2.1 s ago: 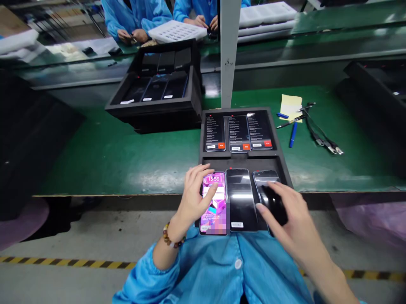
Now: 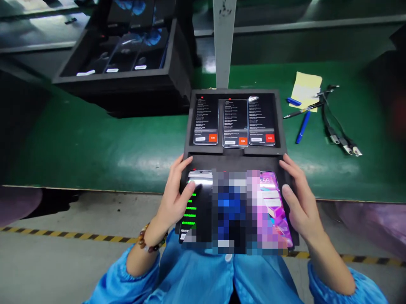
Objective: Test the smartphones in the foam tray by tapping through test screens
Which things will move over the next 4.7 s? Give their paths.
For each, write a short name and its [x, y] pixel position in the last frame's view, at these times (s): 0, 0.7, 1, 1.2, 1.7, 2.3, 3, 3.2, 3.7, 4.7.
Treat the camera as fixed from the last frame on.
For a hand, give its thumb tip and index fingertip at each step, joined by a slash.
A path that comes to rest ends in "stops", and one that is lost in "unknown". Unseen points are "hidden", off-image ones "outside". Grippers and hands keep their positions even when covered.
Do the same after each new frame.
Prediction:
left hand: [192, 181]/[190, 159] [189, 158]/[189, 145] [190, 200]/[193, 183] [189, 221]/[195, 213] [193, 217]/[200, 206] [181, 215]/[187, 214] [175, 254]/[188, 245] [177, 256]/[192, 247] [178, 200]/[190, 182] [178, 251]/[189, 229]
right hand: [282, 185]/[281, 161] [288, 190]/[284, 167] [289, 216]/[282, 193] [290, 227]/[277, 211] [261, 257]/[242, 240] [305, 260]/[282, 247] [280, 260]/[256, 238] [283, 246]/[259, 227] [234, 194]/[219, 179] [237, 240]/[213, 226]

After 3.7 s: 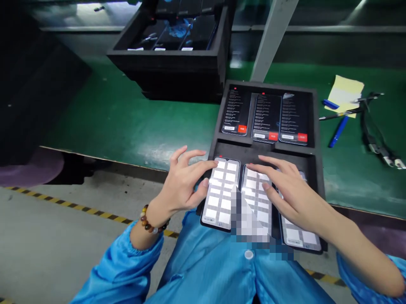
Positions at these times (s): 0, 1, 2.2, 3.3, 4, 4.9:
left hand: [207, 180]/[219, 166] [202, 229]/[215, 210] [220, 256]/[237, 244] [221, 185]/[241, 170] [207, 178]/[223, 162] [229, 180]/[246, 167]
right hand: [264, 185]/[249, 167] [263, 231]/[240, 213] [299, 271]/[274, 245] [292, 192]/[275, 173] [269, 185]/[252, 169] [281, 186]/[264, 171]

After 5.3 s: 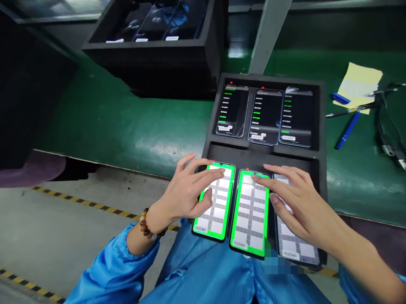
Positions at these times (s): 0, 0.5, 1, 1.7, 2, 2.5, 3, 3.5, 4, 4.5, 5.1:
left hand: [209, 190]/[225, 177] [199, 221]/[218, 208] [190, 255]/[211, 246] [209, 189]/[222, 174] [207, 190]/[222, 178] [199, 192]/[214, 182] [209, 195]/[227, 185] [203, 208]/[221, 197] [199, 213]/[215, 201] [215, 226]/[232, 211] [189, 224]/[206, 214]
right hand: [272, 197]/[253, 180] [273, 225]/[251, 207] [274, 273]/[246, 256] [273, 200]/[256, 182] [272, 200]/[255, 182] [269, 204]/[247, 190] [282, 210]/[260, 193] [278, 222]/[253, 205] [269, 225]/[245, 209] [290, 238]/[264, 218] [264, 240]/[240, 224]

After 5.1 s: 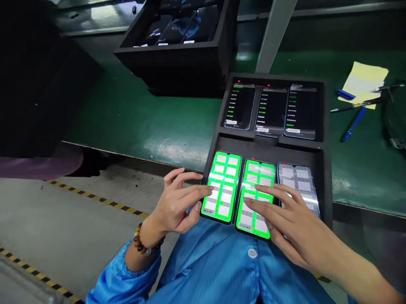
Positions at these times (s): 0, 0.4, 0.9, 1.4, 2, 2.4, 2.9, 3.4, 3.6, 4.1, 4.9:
left hand: [198, 204]/[214, 195] [215, 210]/[234, 201] [203, 223]/[220, 212] [206, 189]/[224, 178] [208, 126]/[216, 126] stops
right hand: [269, 220]/[245, 205] [293, 231]/[269, 211] [278, 239]/[252, 219] [313, 204]/[293, 183] [310, 244]/[288, 216] [330, 283]/[305, 249] [357, 259]/[335, 224] [339, 206]/[318, 182] [332, 190]/[313, 170] [308, 182]/[290, 164] [348, 277]/[311, 241]

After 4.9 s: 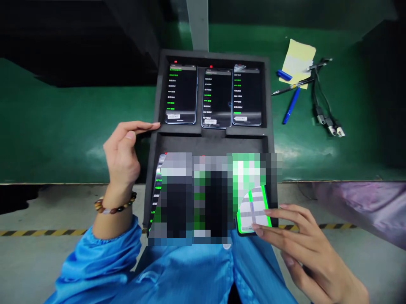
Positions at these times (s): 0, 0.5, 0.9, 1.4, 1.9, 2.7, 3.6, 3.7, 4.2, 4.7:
right hand: [288, 254]/[258, 233] [298, 257]/[270, 236] [274, 240]/[247, 222] [267, 226]/[242, 207] [261, 217]/[239, 196] [266, 201]/[248, 179] [283, 168]/[272, 148] [276, 170]/[264, 153] [277, 169]/[268, 150] [275, 163]/[267, 142]

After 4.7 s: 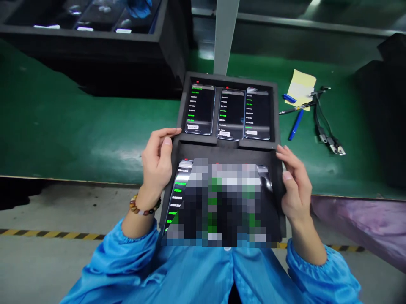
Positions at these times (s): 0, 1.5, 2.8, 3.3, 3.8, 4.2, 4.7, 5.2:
left hand: [171, 139]/[178, 131] [176, 196]/[192, 186] [165, 212]/[181, 198] [169, 174]/[178, 159] [167, 197]/[180, 187] [172, 193]/[187, 183] [171, 200]/[186, 199] [202, 205]/[216, 197]
right hand: [286, 175]/[278, 155] [277, 199]/[260, 182] [246, 207]/[227, 196] [239, 254]/[217, 240] [284, 221]/[267, 206] [280, 208]/[264, 192] [260, 204]/[241, 189] [282, 198]/[266, 183]

